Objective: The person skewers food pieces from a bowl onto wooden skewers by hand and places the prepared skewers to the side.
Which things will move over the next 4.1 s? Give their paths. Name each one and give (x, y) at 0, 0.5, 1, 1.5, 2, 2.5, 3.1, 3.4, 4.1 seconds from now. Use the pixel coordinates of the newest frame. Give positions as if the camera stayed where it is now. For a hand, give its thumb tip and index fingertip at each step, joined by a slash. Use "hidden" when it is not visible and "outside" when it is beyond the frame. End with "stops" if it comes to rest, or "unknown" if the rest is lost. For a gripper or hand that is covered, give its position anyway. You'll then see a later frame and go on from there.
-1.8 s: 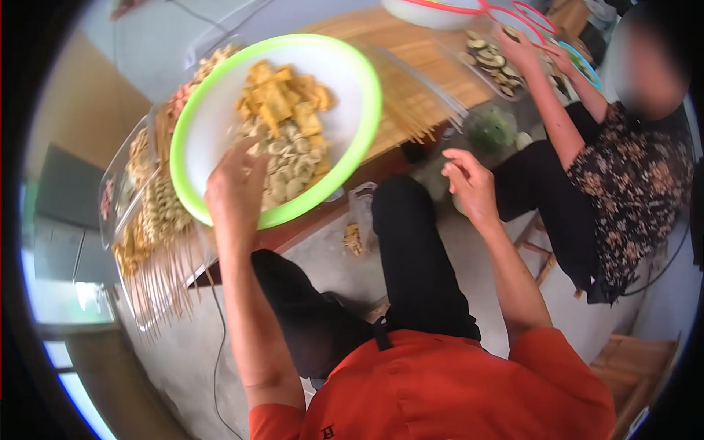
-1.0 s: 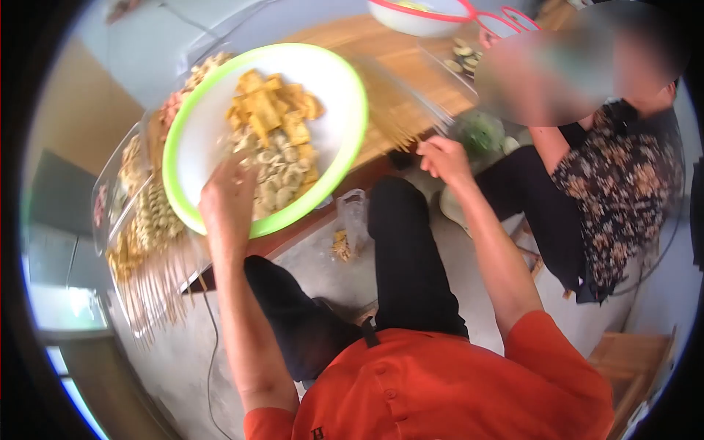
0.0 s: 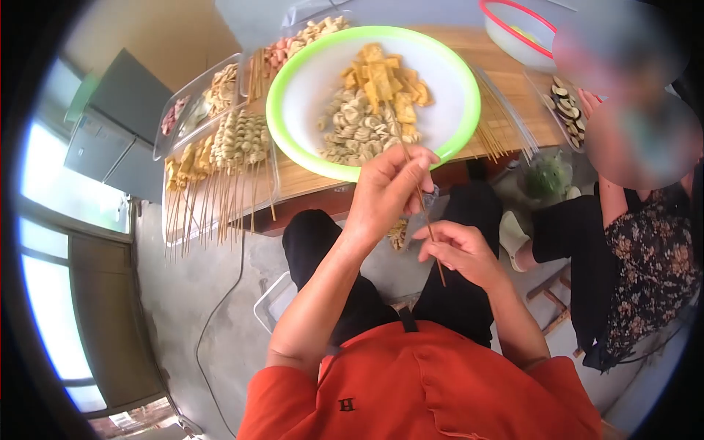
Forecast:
wooden skewer: (419, 198) (455, 181) (448, 183) (444, 186) (440, 196) (421, 220) (407, 232) (408, 233) (413, 234)
pale tofu-skin knot: hidden hidden hidden hidden (330, 79) (361, 115) (357, 131) (354, 138) (305, 134)
left hand: (421, 159)/(430, 158) (327, 83)/(329, 74) (335, 109)/(341, 88) (338, 97)/(332, 91) (322, 72)/(335, 67) (349, 106)/(363, 88) (342, 121)/(357, 105) (341, 137)/(355, 107) (288, 129)/(304, 106)
right hand: (433, 241)/(421, 239) (441, 229)/(430, 229) (441, 234)/(431, 234) (437, 234)/(429, 234) (438, 237)/(427, 237) (430, 266)/(416, 256) (424, 279)/(408, 271) (424, 282)/(408, 276) (427, 284)/(416, 277)

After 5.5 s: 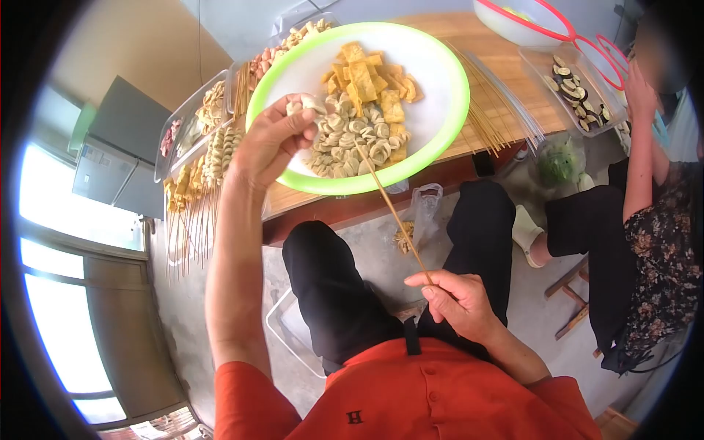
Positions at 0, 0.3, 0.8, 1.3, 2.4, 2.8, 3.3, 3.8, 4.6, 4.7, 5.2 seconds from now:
wooden skewer: (400, 228) (394, 245) (385, 253) (406, 226) (389, 237) (386, 238) (388, 242) (389, 245) (379, 262) (375, 265) (382, 260)
pale tofu-skin knot: (312, 103) (315, 132) (309, 158) (296, 189) (297, 212) (298, 215) (310, 227) (322, 227) (322, 219) (318, 221) (318, 213)
pale tofu-skin knot: (294, 110) (295, 147) (290, 176) (274, 198) (272, 213) (273, 214) (284, 223) (292, 226) (284, 196) (286, 193) (304, 194)
left hand: (313, 112)/(317, 106) (310, 145)/(318, 121) (306, 177)/(308, 138) (285, 200)/(298, 167) (279, 215)/(298, 194) (283, 219)/(299, 198) (299, 231)/(312, 209) (312, 236)/(322, 214) (266, 187)/(289, 168) (268, 185)/(290, 164) (279, 186)/(304, 165)
right hand: (425, 290)/(411, 281) (412, 300)/(399, 291) (408, 311)/(394, 303) (435, 294)/(427, 267) (457, 276)/(446, 254) (455, 275)/(444, 254) (456, 277)/(443, 256) (451, 279)/(438, 259) (428, 307)/(413, 291) (423, 309)/(407, 294) (422, 308)/(405, 294)

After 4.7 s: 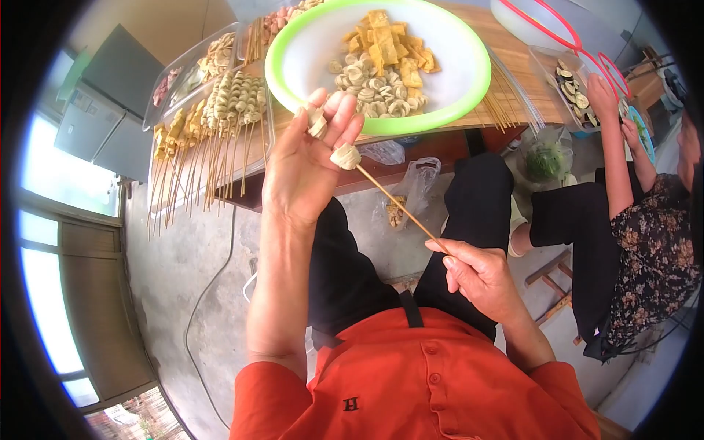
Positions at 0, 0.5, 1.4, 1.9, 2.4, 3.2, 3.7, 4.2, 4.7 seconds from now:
wooden skewer: (403, 209) (409, 205) (410, 199) (413, 198) (417, 198) (424, 208) (436, 184) (455, 168) (445, 172)
pale tofu-skin knot: (345, 157) (355, 143) (361, 144) (377, 155) (386, 163) (404, 187) (425, 165) (448, 153) (437, 160)
pale tofu-skin knot: (317, 122) (341, 122) (349, 126) (365, 133) (373, 139) (391, 165) (413, 144) (443, 134) (429, 141)
left hand: (301, 109)/(326, 94) (316, 110)/(346, 94) (328, 114)/(360, 101) (345, 119)/(383, 110) (352, 117)/(395, 106) (386, 148)/(425, 156) (311, 88)/(322, 72) (330, 80)/(333, 78) (332, 110)/(343, 102)
right hand: (450, 258)/(434, 241) (447, 258)/(431, 242) (446, 258)/(429, 243) (447, 257)/(430, 241) (451, 253)/(435, 236) (451, 249)/(439, 231) (455, 232)/(440, 219) (463, 214)/(449, 204) (457, 213)/(444, 202)

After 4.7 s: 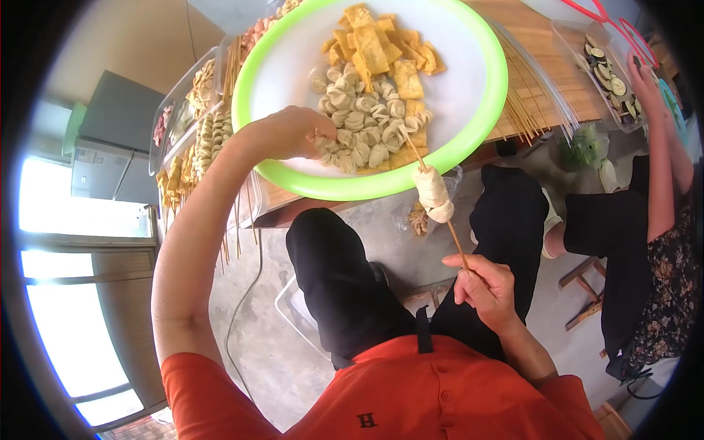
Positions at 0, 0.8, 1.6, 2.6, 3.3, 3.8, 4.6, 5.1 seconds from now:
wooden skewer: (449, 222) (444, 231) (436, 254) (418, 274) (414, 276) (418, 275) stops
pale tofu-skin knot: (439, 208) (433, 216) (422, 231) (400, 253) (395, 256) (402, 257) (405, 254) (407, 260)
pale tofu-skin knot: (429, 183) (423, 190) (409, 204) (384, 226) (379, 231) (385, 232) (389, 230) (390, 237)
pale tofu-skin knot: hidden (321, 90) (313, 135) (300, 183) (323, 196) (339, 213) (348, 218) (351, 232)
pale tofu-skin knot: hidden (301, 83) (287, 133) (283, 172) (305, 177) (319, 195) (331, 202) (328, 228)
left hand: (313, 152)/(326, 137) (303, 101)/(318, 62) (293, 151)/(308, 103) (273, 187)/(303, 141) (294, 194)/(325, 149) (312, 213)/(344, 169) (315, 207)/(345, 176) (315, 234)/(344, 207)
right hand: (461, 274)/(447, 261) (461, 290)/(446, 276) (454, 313)/(439, 297) (446, 329)/(427, 314) (444, 330)/(427, 314) (450, 330)/(430, 314) (451, 329)/(433, 311) (455, 323)/(441, 307)

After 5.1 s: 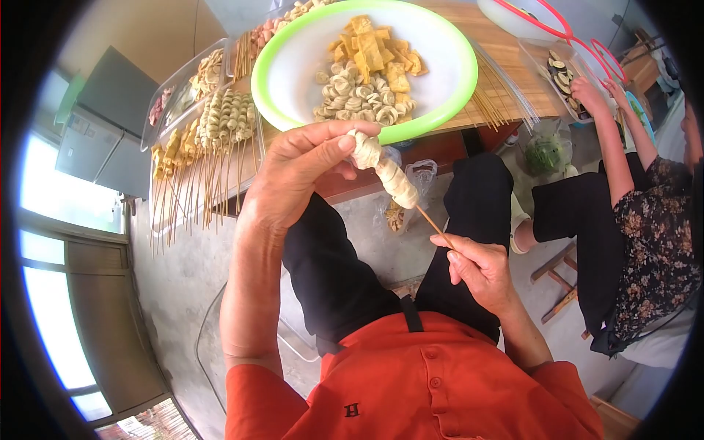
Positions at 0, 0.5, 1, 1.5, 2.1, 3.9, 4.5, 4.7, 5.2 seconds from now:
pale tofu-skin knot: (406, 196) (407, 201) (404, 190) (401, 167) (393, 177) (395, 176) (406, 187) (403, 187) (408, 181)
pale tofu-skin knot: (392, 176) (392, 183) (392, 173) (390, 148) (381, 154) (388, 157) (394, 153) (390, 155) (395, 150)
pale tofu-skin knot: (368, 154) (370, 166) (378, 158) (384, 125) (376, 132) (381, 136) (387, 133) (383, 135) (388, 130)
pale tofu-skin knot: (356, 140) (359, 153) (367, 143) (377, 110) (368, 118) (376, 123) (381, 117) (377, 119) (382, 115)
left hand: (349, 139)/(368, 129) (355, 149)/(370, 145) (362, 149)/(377, 139) (374, 152)/(378, 126) (381, 154)/(396, 123) (400, 171)/(398, 138) (403, 185)/(401, 152) (396, 184)/(395, 156) (401, 187)/(401, 159)
right hand: (452, 253)/(438, 237) (455, 251)/(442, 234) (447, 252)/(432, 237) (434, 248)/(407, 245) (422, 255)/(399, 248) (430, 253)/(403, 249) (434, 249)/(407, 246) stops

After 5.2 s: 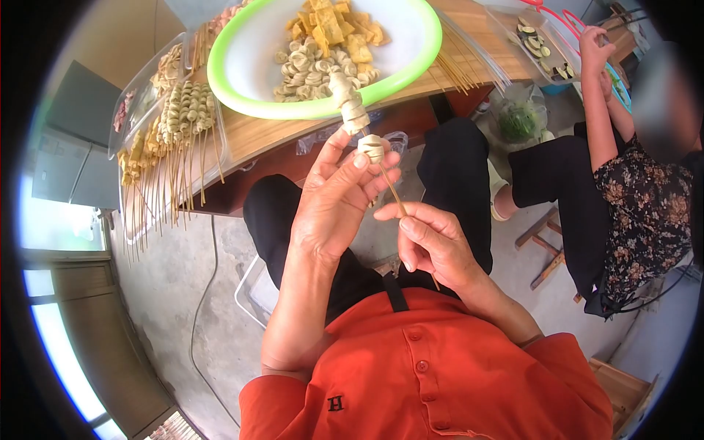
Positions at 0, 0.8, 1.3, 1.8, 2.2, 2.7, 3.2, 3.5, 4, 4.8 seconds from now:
wooden skewer: (389, 185) (389, 187) (384, 191) (379, 193) (377, 196) (375, 194) (373, 202) (372, 204) (373, 202) (375, 199)
pale tofu-skin knot: (372, 148) (374, 162) (369, 170) (365, 174) (364, 178) (363, 177) (361, 187) (359, 189) (360, 186) (363, 182)
pale tofu-skin knot: (355, 118) (355, 123) (360, 151) (354, 153) (352, 158) (350, 157) (348, 165) (346, 167) (354, 161) (351, 163)
pale tofu-skin knot: (347, 97) (344, 103) (339, 117) (337, 126) (339, 136) (338, 137) (335, 145) (333, 147) (339, 138) (336, 139)
pale tofu-skin knot: (339, 81) (337, 88) (328, 96) (325, 102) (324, 109) (322, 110) (319, 116) (318, 121) (320, 116) (322, 110)
left hand: (364, 155)/(363, 126) (344, 141)/(350, 118) (341, 143)/(351, 129) (328, 133)/(337, 122) (314, 125)/(331, 114) (310, 122)/(328, 112) (304, 118)/(320, 109) (298, 119)/(316, 112) (336, 150)/(344, 138) (331, 152)/(342, 137)
right hand: (408, 216)/(379, 215) (405, 219)/(378, 217) (399, 223)/(374, 221) (397, 226)/(371, 226) (396, 230)/(371, 228) (394, 230)/(370, 228) (392, 236)/(368, 234) (389, 242)/(366, 238) unknown

